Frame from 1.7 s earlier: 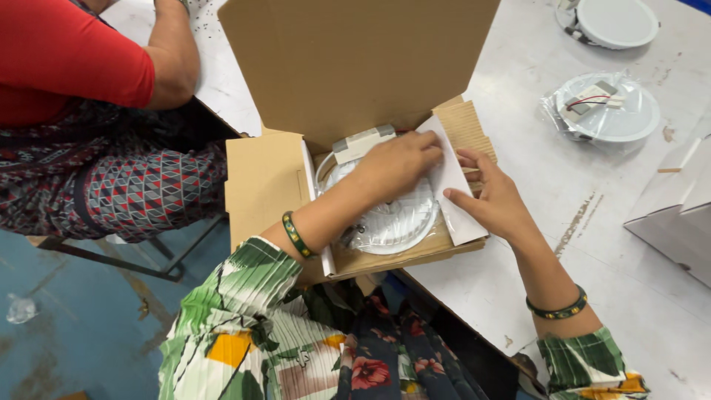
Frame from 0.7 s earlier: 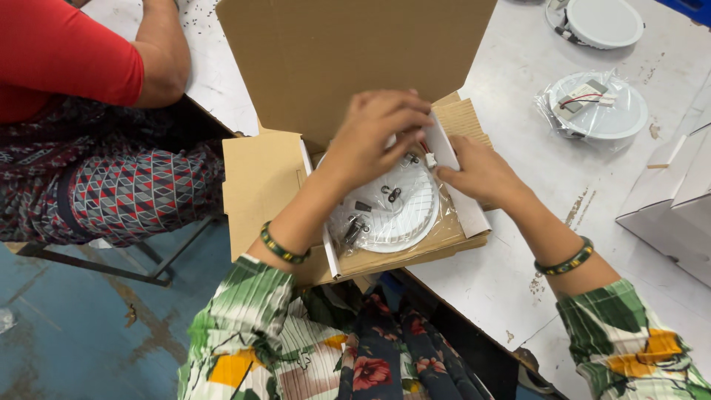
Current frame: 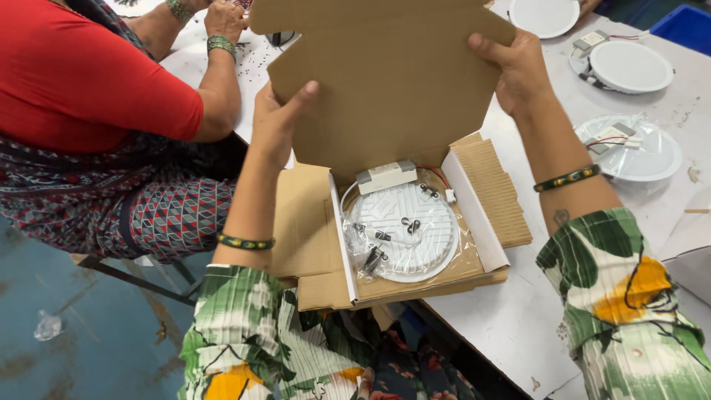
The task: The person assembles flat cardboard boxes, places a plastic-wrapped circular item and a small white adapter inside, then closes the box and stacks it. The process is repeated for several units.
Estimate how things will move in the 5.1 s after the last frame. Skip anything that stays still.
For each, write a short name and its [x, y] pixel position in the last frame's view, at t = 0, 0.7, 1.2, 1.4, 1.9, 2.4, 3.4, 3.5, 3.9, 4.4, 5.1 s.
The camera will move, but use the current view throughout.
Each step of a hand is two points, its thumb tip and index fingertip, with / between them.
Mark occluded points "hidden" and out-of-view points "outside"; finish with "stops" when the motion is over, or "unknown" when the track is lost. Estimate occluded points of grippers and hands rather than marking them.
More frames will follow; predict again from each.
white cardboard mailer box: [400, 156] [416, 191] [410, 216] [414, 222] [412, 221] [408, 224] [421, 234] [427, 236] [440, 243] [434, 241] [431, 238]
left hand: [314, 88]/[307, 69] [324, 146]/[345, 175] [338, 283]/[334, 259] [340, 305]/[337, 287] [354, 313]/[338, 280] [352, 315]/[333, 284] [358, 316]/[341, 293] [364, 322]/[346, 297] [378, 330]/[361, 299] [366, 323]/[350, 291] [360, 313]/[340, 285]
right hand: [471, 33]/[470, 17] [563, 128]/[512, 166] [506, 274]/[500, 228] [509, 277]/[504, 245] [505, 272]/[507, 244] [498, 277]/[509, 250] [500, 284]/[526, 241] [503, 288]/[528, 242] [524, 294]/[551, 254] [526, 313]/[545, 266] [512, 323]/[528, 274]

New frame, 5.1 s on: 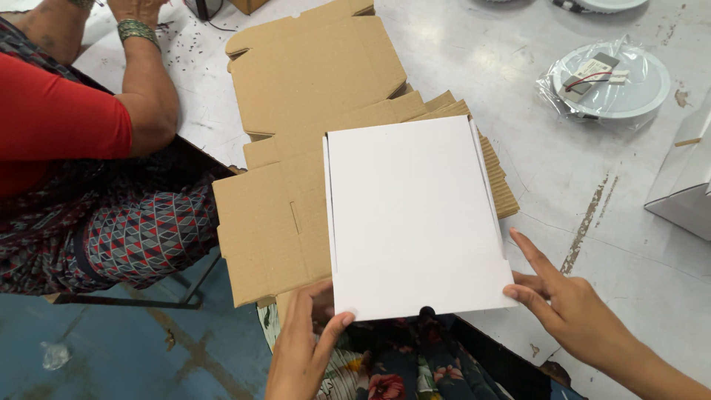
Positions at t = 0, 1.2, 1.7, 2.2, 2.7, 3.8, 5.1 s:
white cardboard mailer box: [413, 216] [408, 140] [406, 131] [409, 129] [426, 127] [432, 119] [431, 134]
left hand: [350, 310]/[326, 281] [283, 130]/[271, 80] [275, 117]/[280, 82] [279, 121]/[287, 85] [293, 123]/[301, 81] [300, 94]/[301, 49] [319, 164]/[304, 108]
right hand: [506, 288]/[519, 234] [561, 73]/[527, 53] [556, 49]/[523, 38] [557, 42]/[522, 24] [566, 63]/[543, 29] [576, 55]/[546, 26] [587, 61]/[559, 28]

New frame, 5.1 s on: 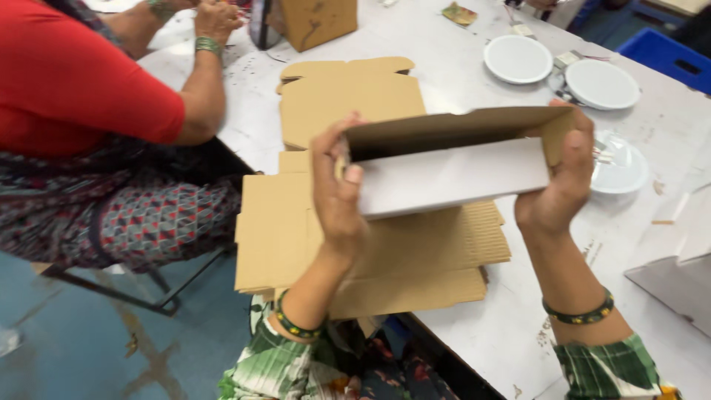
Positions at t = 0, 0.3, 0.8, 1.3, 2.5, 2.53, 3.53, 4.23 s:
white cardboard mailer box: [450, 169] [429, 147] [428, 152] [436, 149] [423, 170] [424, 169] [389, 183] [413, 179]
left hand: [359, 173]/[353, 129] [329, 109]/[333, 86] [334, 133]/[341, 108] [374, 127]/[359, 106] [405, 185]/[388, 117] [404, 184]/[391, 114] [359, 205]/[357, 129] [392, 204]/[380, 134]
right hand: [578, 135]/[558, 109] [549, 92]/[524, 72] [550, 115]/[530, 103] [523, 100]/[525, 93] [441, 175]/[417, 115] [440, 176]/[415, 114] [403, 190]/[429, 130] [393, 206]/[392, 143]

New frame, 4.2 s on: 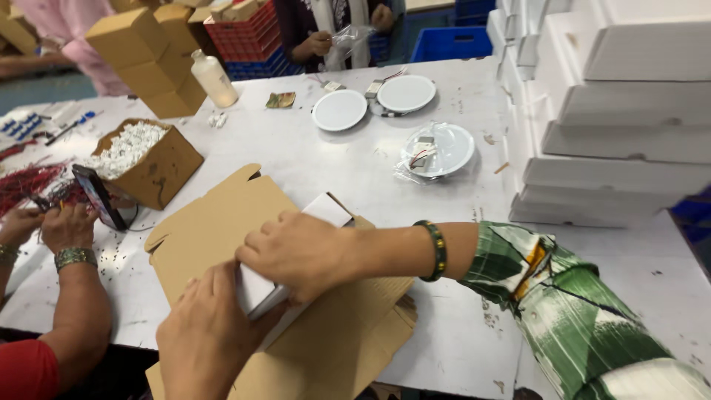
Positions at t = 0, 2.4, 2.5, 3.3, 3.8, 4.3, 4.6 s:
white cardboard mailer box: [306, 333] [306, 333] [306, 333] [306, 333] [306, 333] [306, 333] [285, 318]
left hand: [284, 302]/[234, 254] [305, 367]/[304, 352] [307, 365]/[304, 351] [305, 363]/[304, 349] outside outside outside

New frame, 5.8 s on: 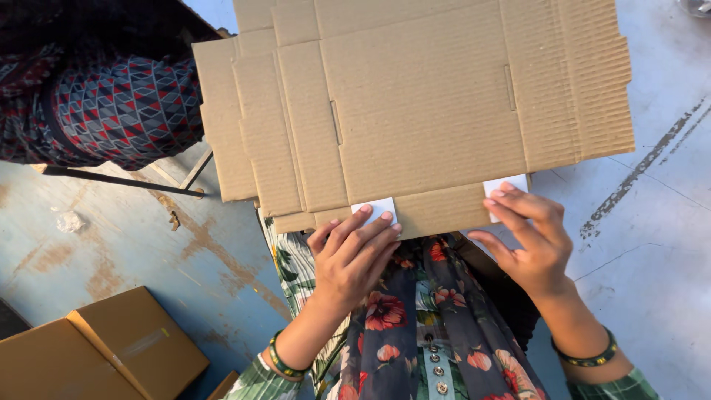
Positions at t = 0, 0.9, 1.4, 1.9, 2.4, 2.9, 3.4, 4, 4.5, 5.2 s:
white cardboard mailer box: [422, 102] [414, 81] [408, 57] [405, 45] [407, 48] [411, 50] [414, 78] [407, 81] [407, 87] [393, 87]
left hand: [393, 240]/[396, 227] [382, 166]/[365, 109] [309, 22]/outside outside outside outside [305, 3]/[307, 11] [288, 37]/[286, 24] [264, 31]/[293, 19] [260, 29]/[290, 14]
right hand: [476, 224]/[490, 201] [468, 157]/[481, 79] [491, 25]/outside outside outside outside [523, 234]/[571, 164] [536, 177]/[605, 83] [542, 179]/[631, 69] [527, 186]/[510, 118]

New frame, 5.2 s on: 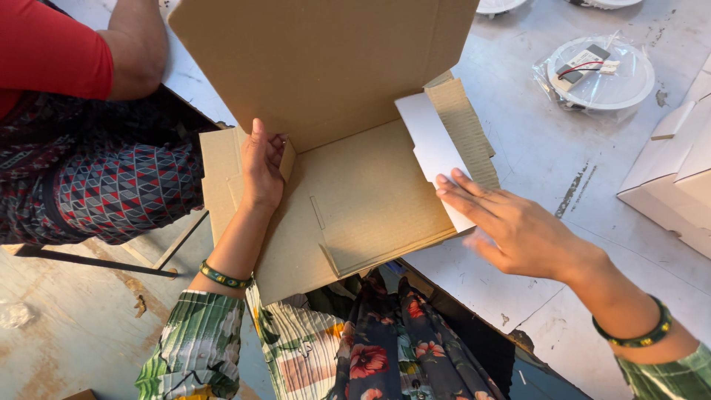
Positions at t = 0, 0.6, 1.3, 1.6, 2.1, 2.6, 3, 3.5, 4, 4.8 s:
white cardboard mailer box: [361, 161] [362, 160] [367, 159] [367, 157] [368, 153] [370, 153] [367, 155] [368, 154] [367, 153] [381, 150]
left hand: [254, 123]/[277, 112] [257, 126]/[284, 120] [255, 127]/[284, 119] [255, 126]/[279, 116] [302, 164]/[294, 131] [302, 162]/[295, 133] [250, 227]/[230, 208] [265, 255]/[242, 224] [335, 265]/[297, 193] [344, 255]/[356, 202]
right hand: [474, 231]/[450, 179] [430, 168]/[438, 134] [432, 157]/[448, 117] [398, 186]/[401, 136] [332, 258]/[303, 157] [338, 258]/[307, 163] [336, 256]/[299, 176] [338, 254]/[300, 168] [343, 242]/[303, 142] [385, 224]/[360, 164]

